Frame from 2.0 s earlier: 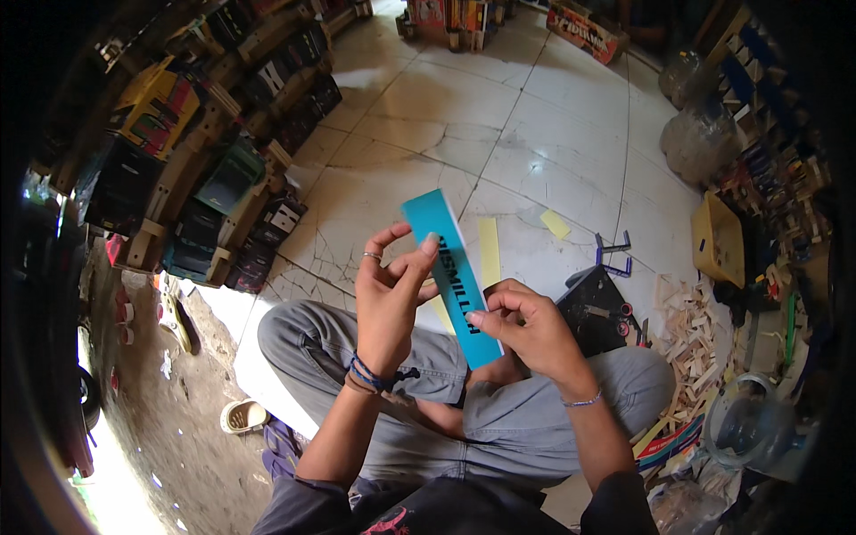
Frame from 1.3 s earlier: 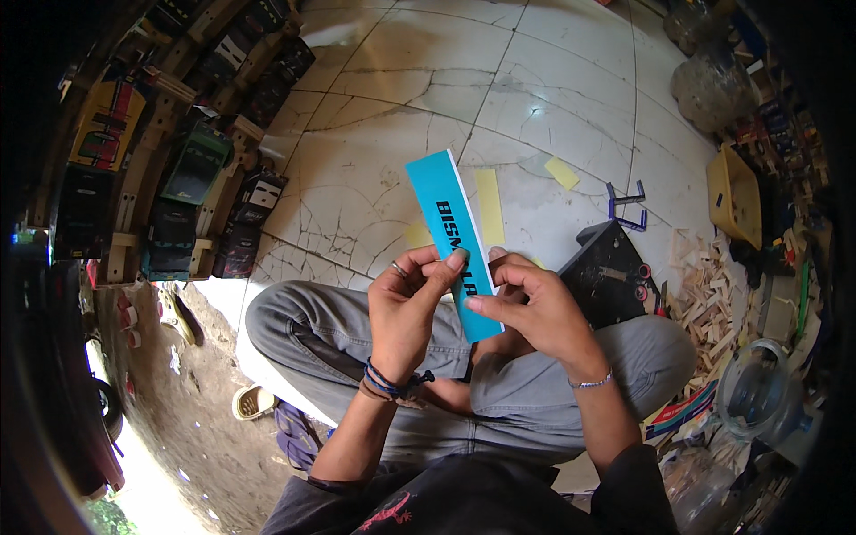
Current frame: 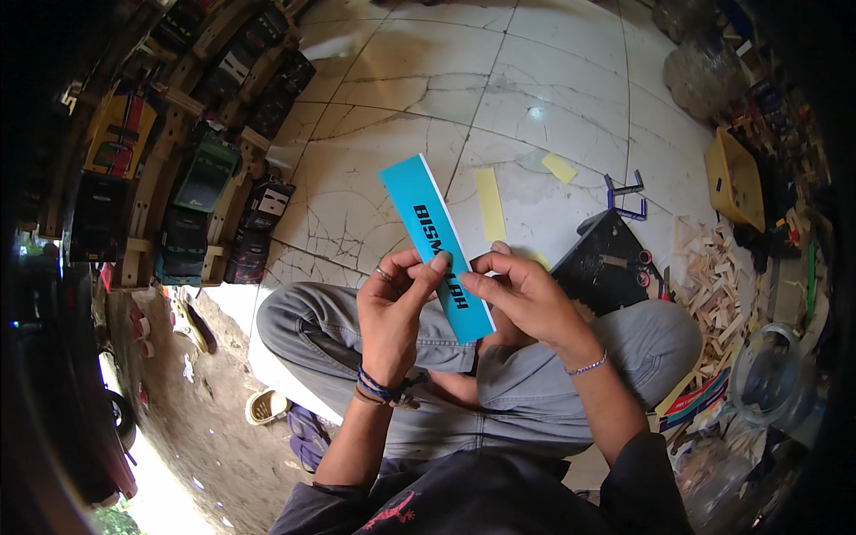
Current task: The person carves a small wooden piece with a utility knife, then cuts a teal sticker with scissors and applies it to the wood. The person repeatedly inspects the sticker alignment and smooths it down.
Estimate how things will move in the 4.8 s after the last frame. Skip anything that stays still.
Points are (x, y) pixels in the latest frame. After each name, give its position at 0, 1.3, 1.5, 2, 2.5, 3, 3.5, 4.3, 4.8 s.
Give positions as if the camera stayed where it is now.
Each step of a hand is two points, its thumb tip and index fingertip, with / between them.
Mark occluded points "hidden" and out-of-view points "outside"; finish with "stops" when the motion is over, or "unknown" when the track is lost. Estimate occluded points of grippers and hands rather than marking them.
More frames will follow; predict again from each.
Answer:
teal BISMILLAH sticker: (439, 250) (431, 261) (445, 274) (458, 290) (454, 283) (434, 267) (475, 225) (615, 315) (582, 284)
small U-shaped wooden piece: hidden hidden hidden hidden hidden hidden hidden (634, 303) (582, 285)
left hand: (435, 263)/(431, 253) (411, 246)/(398, 229) (430, 257)/(421, 242) (419, 259)/(431, 256) (431, 258)/(420, 235) (424, 253)/(378, 221) (469, 213)/(405, 155) (573, 333)/(607, 332) (526, 307)/(562, 301)
right hand: (465, 285)/(464, 287) (461, 296)/(466, 287) (463, 284)/(461, 273) (472, 274)/(458, 275) (466, 278)/(462, 275) (447, 319)/(459, 284) (501, 292)/(498, 271) (670, 331)/(682, 287) (608, 274)/(608, 268)

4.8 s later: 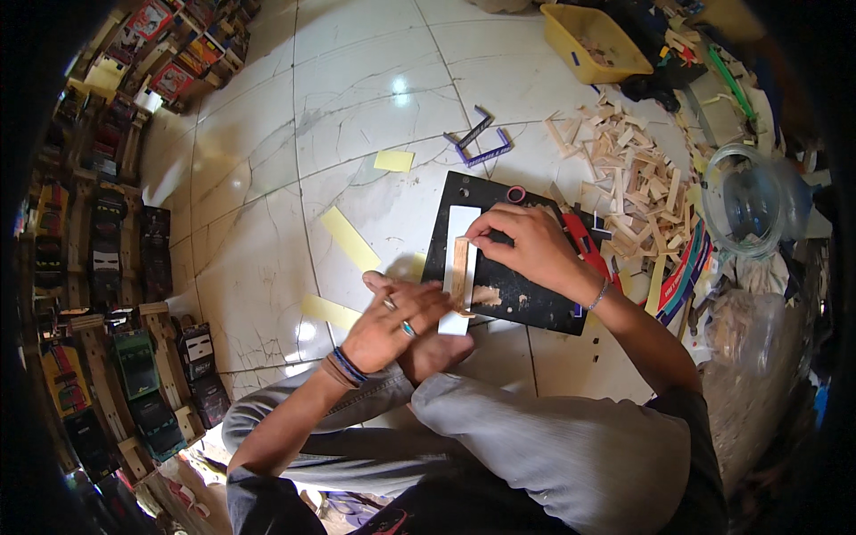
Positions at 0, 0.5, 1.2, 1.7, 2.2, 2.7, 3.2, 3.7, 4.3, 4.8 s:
teal BISMILLAH sticker: (459, 270) (455, 277) (458, 281) (452, 291) (451, 290) (451, 289) (450, 289) (451, 289) (453, 287) (456, 285)
small U-shaped wooden piece: (459, 272) (456, 276) (458, 282) (452, 291) (450, 292) (450, 290) (450, 289) (451, 289) (453, 288) (457, 283)
red utility knife: (580, 238) (580, 238) (580, 232) (551, 271) (506, 276) (505, 274) (504, 274) (506, 275) (517, 281) (517, 287)
left hand: (420, 324)/(444, 301) (431, 267)/(435, 244) (460, 277)/(458, 242) (457, 288)/(457, 255) (455, 283)/(457, 253) (452, 286)/(454, 252) (450, 284)/(450, 248) (454, 284)/(452, 245) (457, 285)/(457, 245) unknown
right hand: (480, 243)/(478, 236) (498, 236)/(488, 224) (571, 239)/(587, 223) (553, 280)/(553, 263) (516, 289)/(510, 267) (515, 288)/(509, 265) (515, 288)/(508, 265) (515, 288)/(507, 265) (524, 288)/(521, 272) (526, 286)/(526, 274)

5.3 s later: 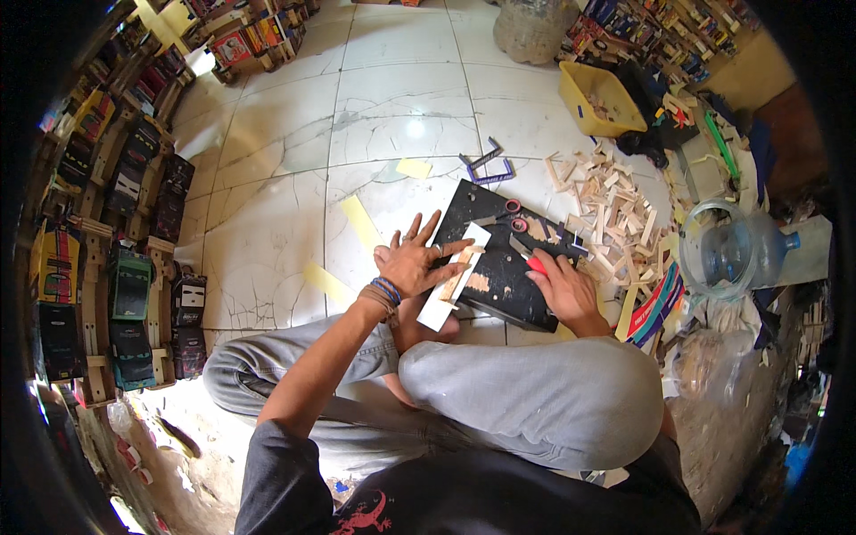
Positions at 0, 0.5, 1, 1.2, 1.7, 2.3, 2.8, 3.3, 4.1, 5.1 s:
teal BISMILLAH sticker: (453, 277) (451, 280) (418, 186) (354, 148) (99, 98) hidden hidden hidden hidden hidden
red utility knife: (535, 262) (539, 271) (546, 292) (546, 292) hidden hidden hidden hidden hidden hidden
left hand: (460, 274)/(467, 243) (463, 270)/(459, 224) (400, 231)/(397, 194) (345, 205)/(351, 190) (153, 171)/(140, 142) unknown
right hand: (534, 276)/(537, 254) (477, 250)/(475, 241) (437, 204)/(425, 202) (396, 183)/(379, 185) (241, 129)/(222, 108) unknown

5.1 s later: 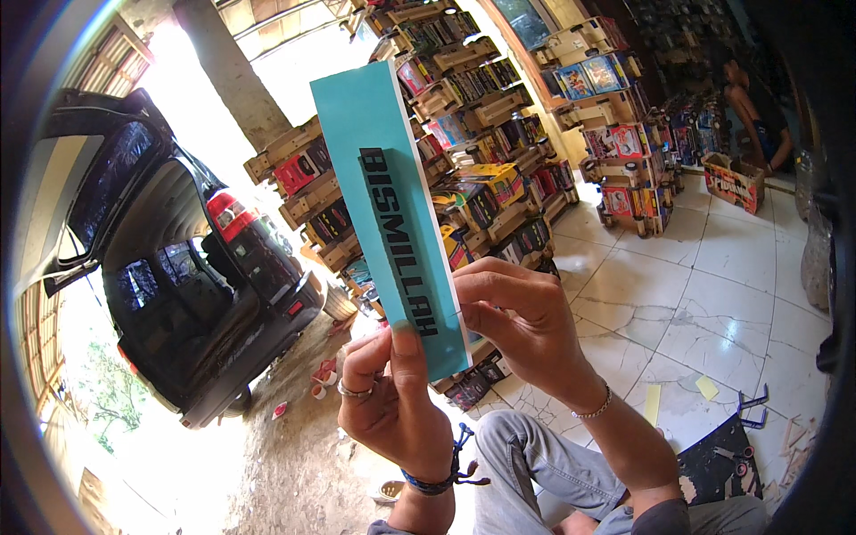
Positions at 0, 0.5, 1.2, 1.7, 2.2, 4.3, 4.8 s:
teal BISMILLAH sticker: (395, 225) (400, 224) (397, 228) (397, 229) (414, 212) (427, 213) (426, 214)
left hand: (395, 336)/(397, 330) (399, 333)/(404, 331) (399, 333)/(403, 331) (397, 333)/(402, 331) (404, 330)/(402, 316) (425, 295)/(392, 283) (418, 294)/(392, 290)
right hand: (450, 313)/(438, 293) (452, 311)/(439, 293) (452, 308)/(435, 289) (451, 310)/(435, 289) (460, 307)/(451, 287) (474, 291)/(468, 271) (470, 297)/(463, 277)

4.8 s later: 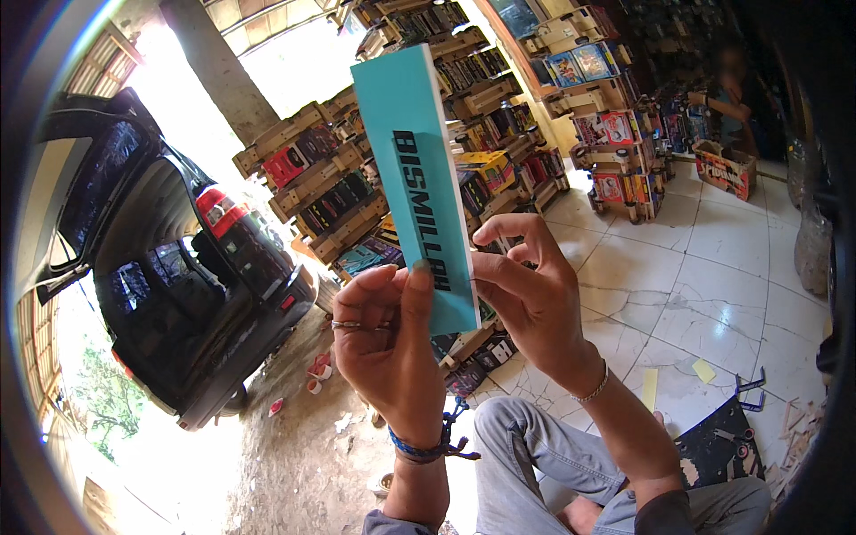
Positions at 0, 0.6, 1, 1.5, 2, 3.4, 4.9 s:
teal BISMILLAH sticker: (421, 195) (434, 196) (435, 198) (431, 203) (445, 201) (485, 220) (486, 227)
left hand: (416, 276)/(388, 273) (429, 275)/(405, 271) (434, 278)/(405, 278) (434, 280)/(404, 280) (437, 278)/(377, 257) (425, 290)/(393, 270) (469, 289)/(433, 273)

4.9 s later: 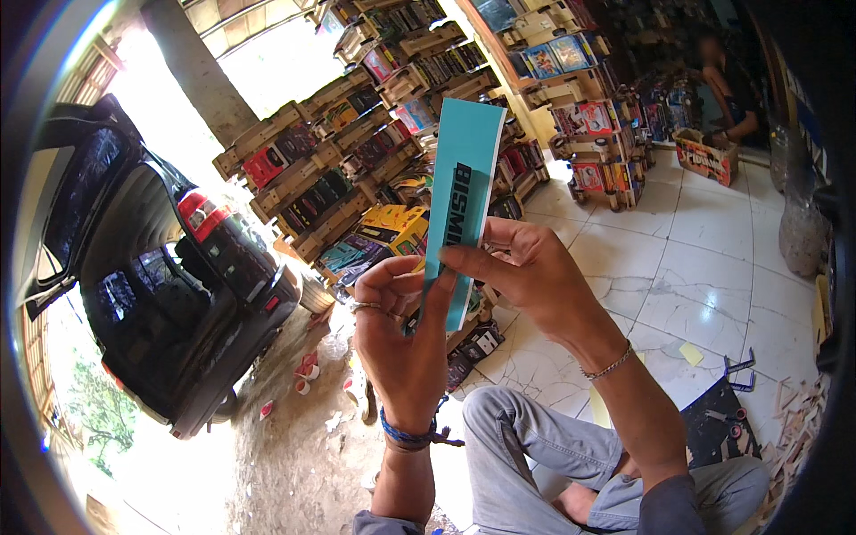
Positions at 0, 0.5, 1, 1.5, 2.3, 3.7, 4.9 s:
teal BISMILLAH sticker: (461, 215) (461, 217) (462, 219) (464, 225) (452, 226) stops
right hand: (448, 254)/(441, 254) (449, 254)/(442, 256) (450, 254)/(442, 255) (461, 229)/(458, 221) (450, 224)/(448, 226) (445, 202)/(443, 207) (455, 190)/(434, 199)

